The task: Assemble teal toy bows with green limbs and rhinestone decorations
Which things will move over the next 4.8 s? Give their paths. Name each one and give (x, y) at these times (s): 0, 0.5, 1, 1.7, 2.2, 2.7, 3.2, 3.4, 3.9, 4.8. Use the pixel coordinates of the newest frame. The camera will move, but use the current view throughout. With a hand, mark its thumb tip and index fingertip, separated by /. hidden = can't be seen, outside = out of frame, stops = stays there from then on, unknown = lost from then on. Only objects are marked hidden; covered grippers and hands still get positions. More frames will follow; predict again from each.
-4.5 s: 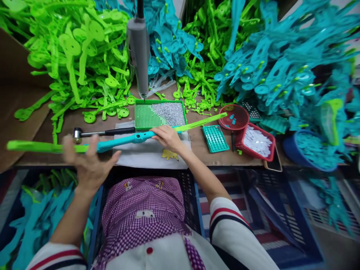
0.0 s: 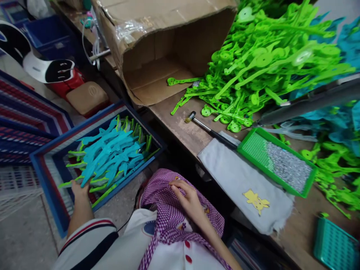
teal toy bow with green limbs: (105, 155) (114, 153) hidden hidden hidden hidden hidden hidden hidden hidden
left hand: (83, 167)/(82, 167) (138, 146)/(132, 140) (190, 122)/(189, 112) (186, 132)/(187, 124) (187, 133)/(188, 127) (186, 134)/(188, 127) (184, 134)/(183, 126) (188, 135)/(186, 128) (187, 142)/(175, 135) unknown
right hand: (172, 186)/(166, 185) (218, 159)/(209, 155) (258, 197)/(247, 191) (270, 217)/(274, 211) (271, 218)/(269, 209) (272, 219)/(267, 210) (263, 217)/(271, 207) (257, 216)/(262, 206) (264, 219)/(263, 206) (268, 221)/(264, 208)

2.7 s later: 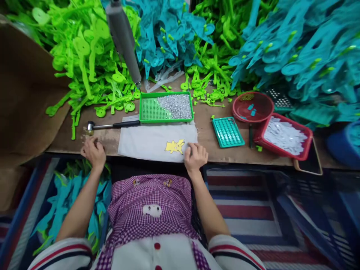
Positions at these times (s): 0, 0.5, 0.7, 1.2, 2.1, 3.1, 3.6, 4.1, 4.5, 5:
large empty cardboard box: (27, 101) (27, 101) (27, 101) (27, 101) hidden hidden hidden outside hidden hidden
left hand: (98, 144)/(98, 138) (100, 145)/(97, 139) (102, 144)/(100, 138) (81, 159)/(72, 162) unknown
right hand: (189, 147)/(187, 143) (187, 150)/(186, 139) (186, 152)/(185, 142) (186, 151)/(185, 142) (186, 151)/(187, 142) (105, 194)/(111, 190) (99, 197)/(113, 189) outside outside unknown

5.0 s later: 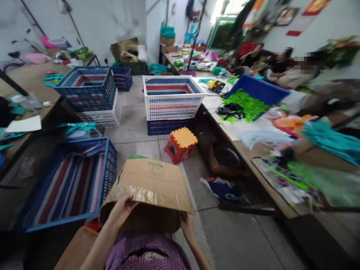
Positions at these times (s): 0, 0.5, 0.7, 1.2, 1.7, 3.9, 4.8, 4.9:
large empty cardboard box: (149, 194) (123, 133) (120, 113) (117, 77) (134, 66) (172, 63) (170, 59) (170, 59)
left hand: (132, 196)/(131, 193) (120, 127)/(118, 124) (125, 102)/(122, 102) (123, 74)/(121, 73) (136, 55)/(136, 54) (135, 77)/(136, 80) (138, 71)/(138, 73) (139, 70)/(139, 72)
right hand: (178, 213)/(177, 211) (151, 150)/(150, 149) (146, 130)/(146, 130) (135, 98)/(135, 99) (147, 78)/(148, 80) (171, 65)/(175, 64) (154, 73)/(153, 74) (154, 72)/(154, 73)

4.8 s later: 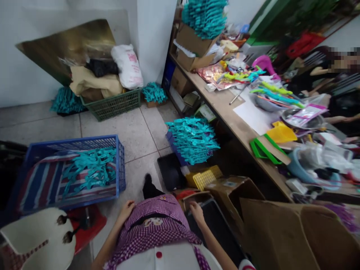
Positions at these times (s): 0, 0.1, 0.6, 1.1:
left hand: (133, 205)/(136, 204) (134, 192)/(136, 191) (131, 149)/(132, 151) (146, 102)/(146, 105)
right hand: (190, 205)/(187, 204) (185, 189)/(183, 189) (174, 147)/(172, 148) (183, 127)/(182, 129)

